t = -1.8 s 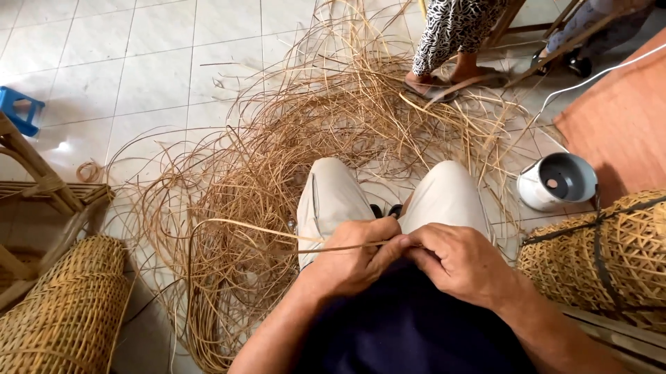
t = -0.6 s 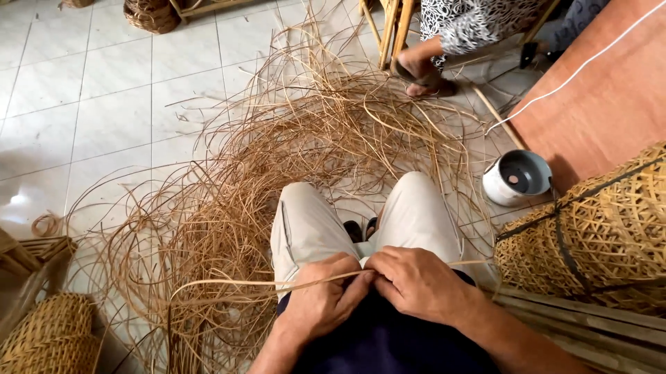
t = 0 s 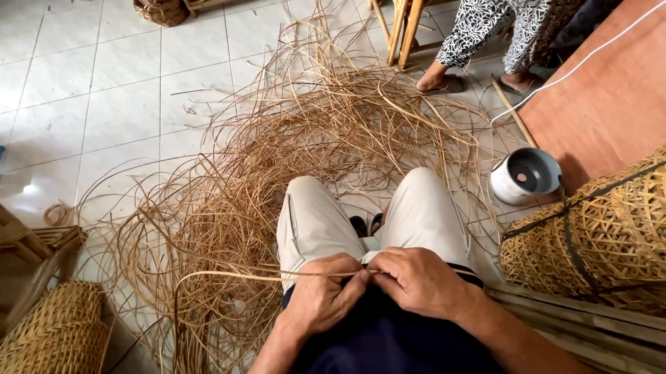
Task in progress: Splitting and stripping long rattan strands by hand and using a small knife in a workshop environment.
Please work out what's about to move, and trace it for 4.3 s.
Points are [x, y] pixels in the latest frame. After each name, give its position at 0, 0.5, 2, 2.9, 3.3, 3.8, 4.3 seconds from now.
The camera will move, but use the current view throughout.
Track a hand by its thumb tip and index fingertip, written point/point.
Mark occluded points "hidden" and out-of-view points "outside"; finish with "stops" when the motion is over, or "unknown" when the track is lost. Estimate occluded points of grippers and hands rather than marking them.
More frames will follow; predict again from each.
long split rattan strand: [338, 274] [342, 278] [335, 245] [329, 247] [326, 221] [346, 214] [347, 237]
left hand: [364, 276]/[360, 282] [365, 280]/[362, 286] [315, 248]/[317, 258] [302, 242]/[309, 254] [336, 224]/[328, 232] [383, 221]/[377, 231] [333, 231]/[336, 240]
right hand: [375, 281]/[375, 274] [375, 285]/[377, 282] [389, 255]/[380, 240] [392, 249]/[390, 249] [381, 243]/[380, 236] [396, 231]/[398, 229] [397, 244]/[395, 236]

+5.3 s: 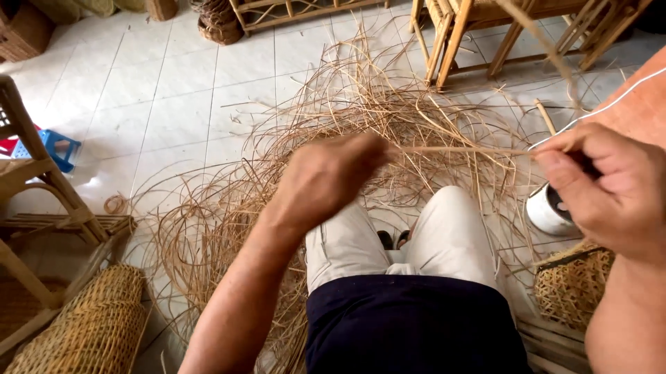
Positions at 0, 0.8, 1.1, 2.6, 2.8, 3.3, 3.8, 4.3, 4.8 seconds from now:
long split rattan strand: [437, 150] [374, 227] [376, 226] [602, 297] [418, 171] [378, 257] [375, 259] [386, 260] [390, 243]
left hand: [383, 154]/[374, 154] [394, 229]/[408, 206] [359, 215]/[373, 201] [252, 104]/[252, 97] [294, 171]/[288, 152] [408, 255]/[406, 233] [399, 255]/[393, 258] [378, 255]/[380, 257] [376, 232]/[371, 239]
right hand: [534, 170]/[530, 169] [406, 234]/[411, 237] [424, 236]/[421, 241] [626, 184]/[618, 177] [510, 216]/[505, 213] [411, 265]/[415, 263] [404, 268]/[399, 262] [397, 269]/[392, 262] [424, 259]/[415, 246]

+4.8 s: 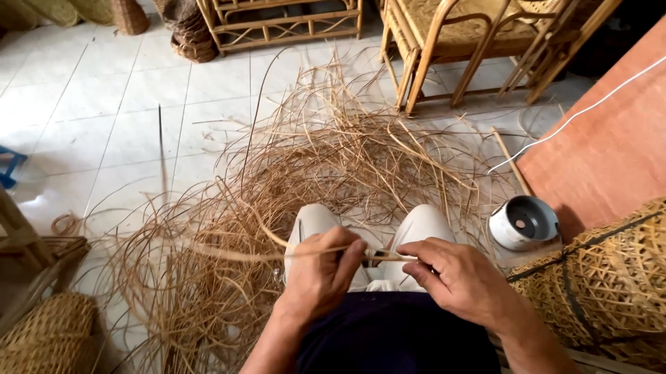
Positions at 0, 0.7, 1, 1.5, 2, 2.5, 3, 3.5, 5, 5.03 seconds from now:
long split rattan strand: [375, 256] [367, 243] [371, 254] [373, 247] [370, 243] [377, 257] [379, 240] [366, 261] [382, 264] [382, 263]
left hand: [362, 244]/[357, 251] [390, 254]/[389, 257] [355, 241]/[359, 247] [380, 251]/[372, 252] [380, 252]/[378, 259] [353, 228]/[352, 236] [398, 254]/[394, 258] [333, 231]/[334, 235] [398, 280]/[394, 278] [397, 280]/[394, 278]
right hand: [407, 270]/[398, 258] [395, 268]/[391, 261] [401, 274]/[392, 263] [396, 273]/[394, 265] [395, 273]/[392, 268] [407, 279]/[400, 260] [400, 271]/[396, 265] [415, 281]/[409, 271] [406, 306]/[392, 284] [405, 304]/[391, 290]

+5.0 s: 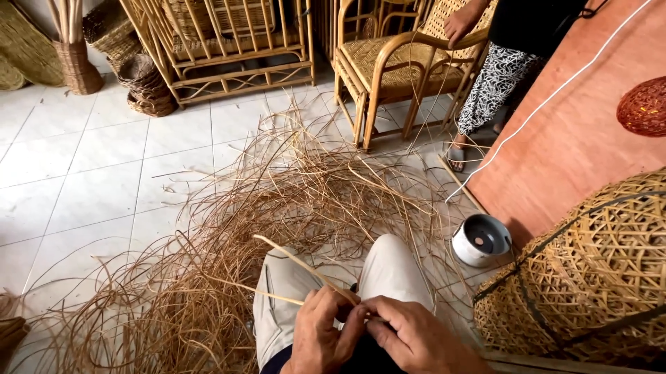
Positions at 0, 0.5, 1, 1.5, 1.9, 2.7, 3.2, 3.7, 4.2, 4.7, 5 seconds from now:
long split rattan strand: [346, 294] [344, 300] [350, 314] [347, 318] [331, 281] [346, 281] [327, 295] [332, 284] [333, 298] [340, 282] [339, 300]
left hand: [362, 309]/[358, 307] [367, 314]/[357, 317] [343, 305]/[342, 308] [342, 300]/[339, 304] [348, 292]/[344, 293] [356, 297]/[346, 295] [290, 273]/[291, 281] [354, 292]/[347, 288] [304, 276]/[305, 281] [358, 296]/[347, 293] [320, 280]/[323, 281]
right hand: [371, 331]/[356, 319] [369, 336]/[360, 328] [361, 327]/[358, 323] [361, 331]/[354, 319] [362, 314]/[358, 300] [364, 310]/[360, 305] [380, 316]/[374, 309] [363, 307]/[355, 300] [379, 316]/[373, 307] [362, 312]/[361, 307] [365, 315]/[361, 308]

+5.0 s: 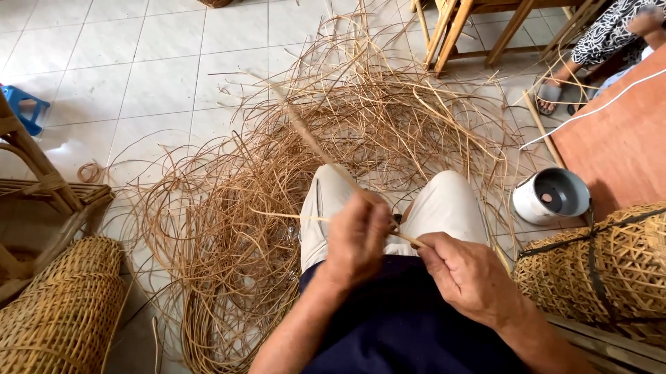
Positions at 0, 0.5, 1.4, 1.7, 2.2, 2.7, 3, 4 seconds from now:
long split rattan strand: [401, 235] [410, 231] [397, 222] [402, 221] [402, 230] [403, 224] [390, 225] [402, 208]
left hand: [384, 210]/[388, 211] [401, 218]/[397, 215] [371, 203]/[371, 210] [420, 232]/[407, 224] [384, 208]/[383, 216] [401, 218]/[393, 218] [421, 233]/[414, 239] [410, 239]/[403, 229]
right hand: [424, 255]/[421, 247] [432, 250]/[430, 241] [443, 256]/[439, 240] [430, 246]/[432, 243] [431, 253]/[430, 249] [431, 244]/[436, 243] [426, 248]/[427, 243] [425, 246]/[430, 245]

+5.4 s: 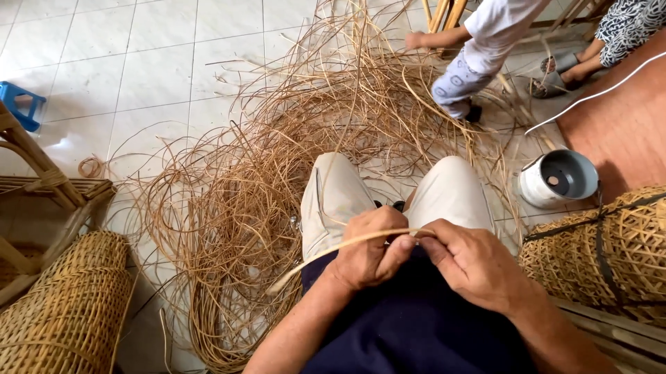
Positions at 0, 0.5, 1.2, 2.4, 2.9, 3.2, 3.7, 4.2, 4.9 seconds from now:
long split rattan strand: [390, 233] [428, 237] [385, 238] [374, 228] [369, 232] [374, 232] [371, 226] [376, 230] [390, 217]
left hand: [412, 236]/[405, 230] [385, 255]/[392, 239] [363, 228]/[362, 209] [345, 228]/[352, 205] [398, 235]/[412, 215] [356, 214]/[377, 201] [397, 242]/[401, 214] [364, 222]/[384, 207] [388, 246]/[381, 213]
right hand: [424, 248]/[422, 242] [477, 242]/[481, 242] [429, 245]/[433, 244] [426, 244]/[421, 229] [407, 242]/[406, 243] [418, 237]/[417, 244] [410, 241]/[411, 245] [405, 240]/[404, 247] [435, 244]/[426, 240]

